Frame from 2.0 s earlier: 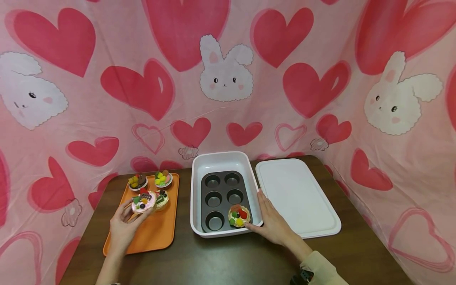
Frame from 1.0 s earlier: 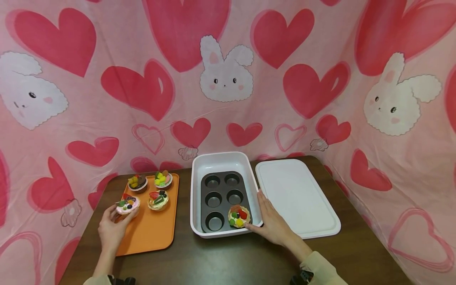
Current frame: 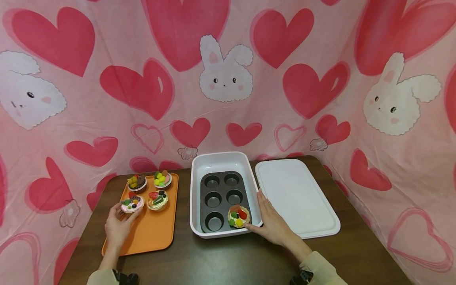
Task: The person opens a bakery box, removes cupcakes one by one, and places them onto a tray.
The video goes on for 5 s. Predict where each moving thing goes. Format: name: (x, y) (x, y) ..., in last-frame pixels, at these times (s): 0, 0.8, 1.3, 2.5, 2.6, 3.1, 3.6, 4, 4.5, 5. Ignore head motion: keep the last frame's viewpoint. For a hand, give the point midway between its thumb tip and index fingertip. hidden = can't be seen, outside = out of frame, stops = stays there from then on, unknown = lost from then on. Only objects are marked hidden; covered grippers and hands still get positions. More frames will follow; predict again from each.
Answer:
left hand: (126, 208) (122, 211) (123, 213) (167, 206) (173, 207) (198, 212) (213, 215) (225, 216) (235, 219) (239, 218)

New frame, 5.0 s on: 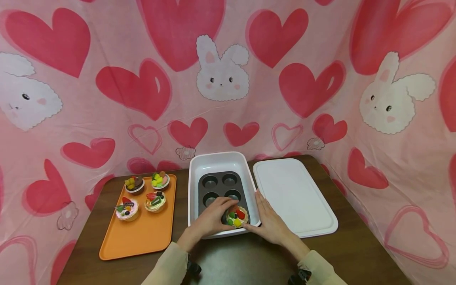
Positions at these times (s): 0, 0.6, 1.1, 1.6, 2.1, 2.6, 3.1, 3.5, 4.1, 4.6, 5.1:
cream cupcake with red, yellow and green fruit: (237, 217) (237, 216) (237, 216) (237, 215) (236, 214) (236, 209) (233, 204) (232, 201) (223, 198) (195, 202) (174, 211)
left hand: (237, 218) (238, 219) (238, 219) (238, 219) (238, 217) (237, 214) (234, 207) (234, 203) (223, 200) (194, 201) (173, 209)

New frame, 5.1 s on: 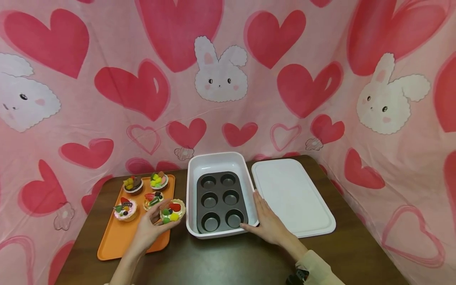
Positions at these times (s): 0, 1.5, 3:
cream cupcake with red, yellow and green fruit: (172, 211) (152, 227) (151, 231)
left hand: (172, 210) (151, 226) (150, 231)

